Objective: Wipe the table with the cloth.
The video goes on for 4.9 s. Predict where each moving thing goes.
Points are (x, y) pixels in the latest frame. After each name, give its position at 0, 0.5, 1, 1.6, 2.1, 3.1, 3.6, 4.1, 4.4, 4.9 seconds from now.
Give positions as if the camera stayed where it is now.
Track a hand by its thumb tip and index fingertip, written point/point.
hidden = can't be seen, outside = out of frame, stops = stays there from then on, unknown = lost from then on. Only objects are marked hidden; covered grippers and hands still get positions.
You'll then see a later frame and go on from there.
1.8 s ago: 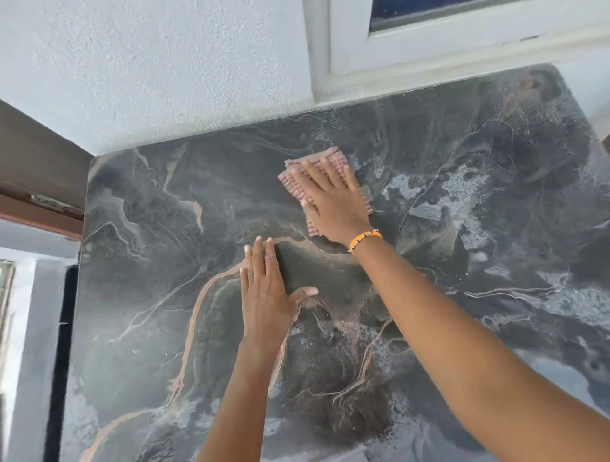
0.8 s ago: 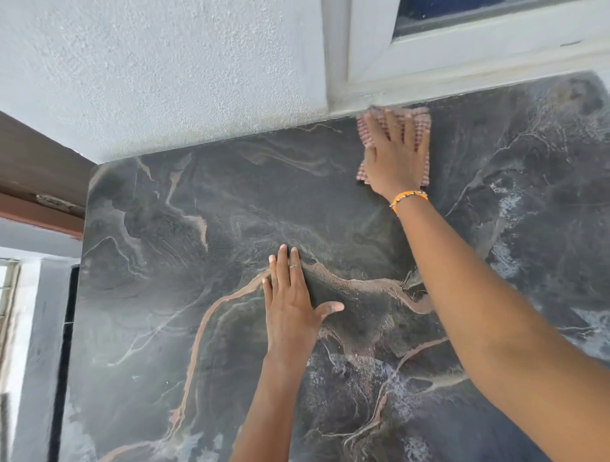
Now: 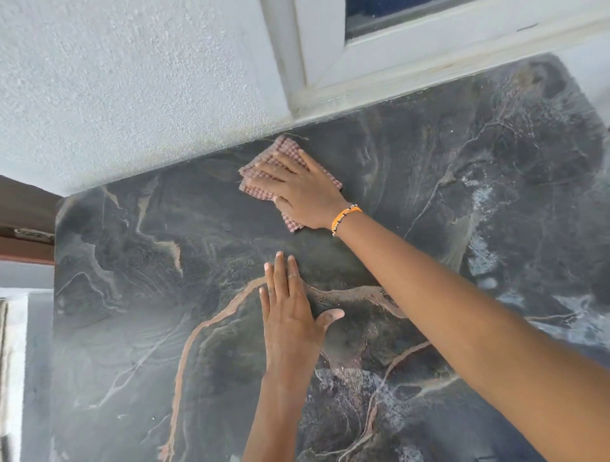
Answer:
red and white checkered cloth: (286, 179) (481, 138) (317, 170) (477, 200) (311, 292) (381, 330) outside (504, 233) outside (496, 184)
left hand: (341, 301)/(286, 252) (377, 304)/(320, 247) (377, 304)/(322, 247) (380, 323)/(315, 264) (362, 415)/(292, 349) (394, 421)/(318, 354) (530, 383)/(458, 305) (525, 352)/(464, 286) (540, 332)/(475, 265) (537, 301)/(475, 243)
right hand: (278, 194)/(252, 176) (456, 140)/(461, 105) (303, 186)/(283, 160) (446, 202)/(458, 164) (303, 311)/(274, 286) (374, 351)/(343, 324) outside (487, 252)/(468, 215) outside (479, 204)/(459, 170)

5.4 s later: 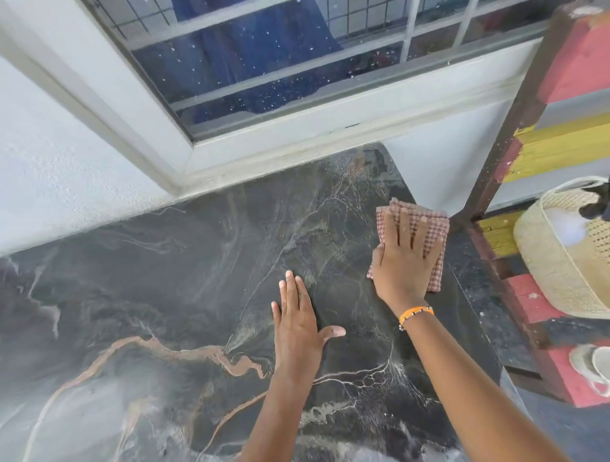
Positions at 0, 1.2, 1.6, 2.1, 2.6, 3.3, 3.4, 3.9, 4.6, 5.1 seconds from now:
red and white checkered cloth: (411, 243) (309, 189) (383, 164) (384, 203) (232, 292) (365, 293) (314, 312) (347, 352) (318, 424) (460, 433)
left hand: (345, 321)/(292, 273) (345, 322)/(295, 272) (346, 321)/(294, 271) (341, 323)/(289, 274) (296, 400)/(230, 362) (286, 409)/(231, 370) (260, 413)/(237, 395) outside/(252, 450) outside outside
right hand: (383, 248)/(390, 215) (295, 200)/(285, 174) (365, 168)/(368, 142) (360, 211)/(364, 182) (227, 324)/(200, 298) (341, 306)/(348, 267) (292, 334)/(294, 292) (332, 377)/(323, 332) (293, 451)/(296, 397) (435, 449)/(442, 398)

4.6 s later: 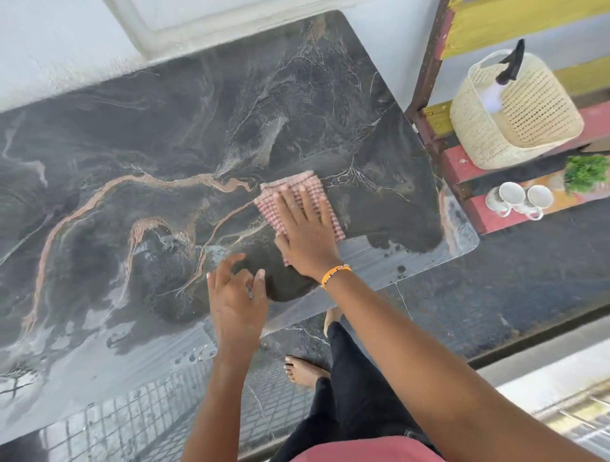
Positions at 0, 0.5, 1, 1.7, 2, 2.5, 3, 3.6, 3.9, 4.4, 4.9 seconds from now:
red and white checkered cloth: (298, 211) (402, 201) (443, 234) (352, 253) (442, 210) (328, 254) (231, 260) (236, 286) (207, 222) (144, 179) (181, 271)
left hand: (258, 273)/(255, 291) (336, 312)/(303, 249) (325, 305)/(303, 249) (323, 325)/(282, 260) (314, 315)/(287, 260) (290, 332)/(254, 276) (225, 351)/(163, 310) (220, 346)/(159, 306) (186, 322)/(124, 287) (165, 301)/(100, 267) (161, 310)/(104, 272)
right hand: (280, 233)/(279, 195) (384, 217)/(389, 182) (419, 248)/(435, 215) (340, 275)/(329, 241) (420, 218)/(430, 184) (303, 273)/(316, 237) (228, 278)/(213, 252) (215, 309)/(226, 268) (187, 240)/(197, 205) (137, 198)/(117, 172) (178, 295)/(156, 262)

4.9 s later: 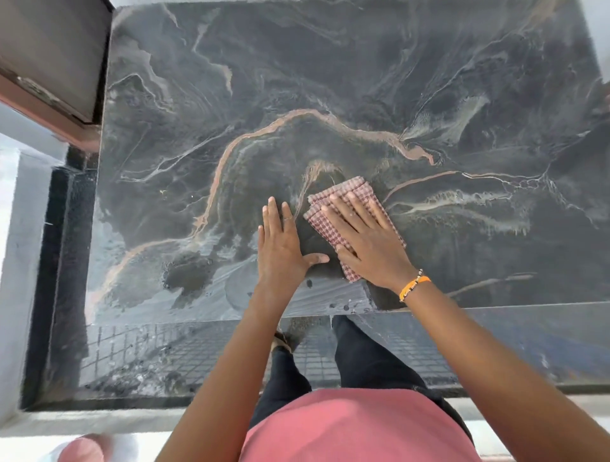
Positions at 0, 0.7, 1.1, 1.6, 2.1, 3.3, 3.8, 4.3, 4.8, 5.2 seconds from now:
red and white checkered cloth: (351, 222) (315, 229) (289, 138) (283, 276) (228, 154) (180, 179) (126, 124) (155, 243) (145, 279) (109, 242)
left hand: (328, 253)/(282, 200) (266, 286)/(221, 220) (260, 276)/(219, 215) (237, 297)/(201, 226) (206, 279)/(159, 221) (154, 301)/(93, 236) (154, 301)/(85, 238) (137, 327)/(71, 267) (99, 345)/(90, 306) (92, 363)/(86, 319)
right hand: (340, 244)/(329, 206) (288, 235)/(312, 203) (270, 150)/(273, 117) (264, 295)/(270, 254) (209, 168)/(213, 133) (158, 191)/(169, 155) (116, 143)/(98, 113) (156, 266)/(129, 235) (120, 289)/(132, 250) (95, 260)/(83, 224)

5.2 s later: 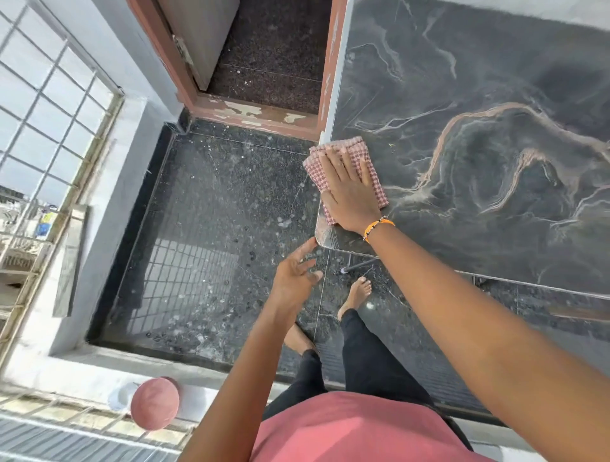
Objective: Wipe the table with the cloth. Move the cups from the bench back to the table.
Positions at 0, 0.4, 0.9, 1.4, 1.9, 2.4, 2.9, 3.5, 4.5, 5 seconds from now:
red and white checkered cloth: (344, 176) (390, 223) (350, 234) (358, 247) (503, 277) outside outside outside outside outside
left hand: (317, 278)/(318, 238) (310, 270)/(320, 237) (306, 272)/(317, 241) (328, 284)/(337, 277) (446, 305)/(458, 299) outside outside outside outside outside
right hand: (326, 190)/(324, 156) (377, 237)/(371, 202) (313, 263)/(337, 210) (376, 271)/(336, 247) (518, 308)/(486, 273) outside outside outside outside outside

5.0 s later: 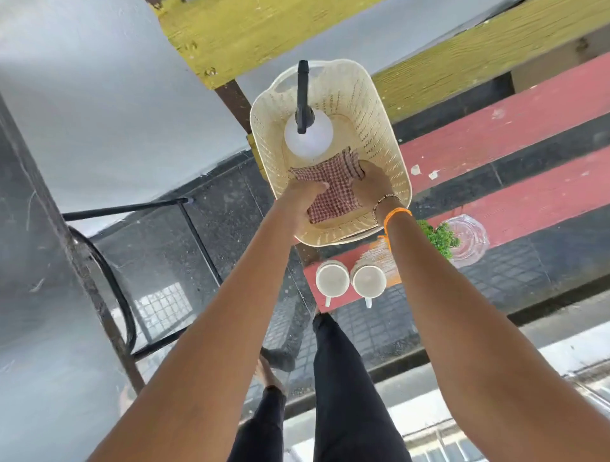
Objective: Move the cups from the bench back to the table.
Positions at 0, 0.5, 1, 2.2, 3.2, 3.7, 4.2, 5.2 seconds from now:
white ceramic cup: (332, 280) (332, 280) (332, 280) outside outside outside outside outside
white ceramic cup: (369, 281) (369, 281) (368, 279) outside outside outside outside outside
left hand: (330, 189)/(316, 187) (325, 264)/(334, 270) (333, 312)/(335, 304) outside outside outside outside outside
right hand: (358, 181)/(352, 166) (366, 236)/(356, 235) (363, 312)/(359, 309) outside outside outside outside outside

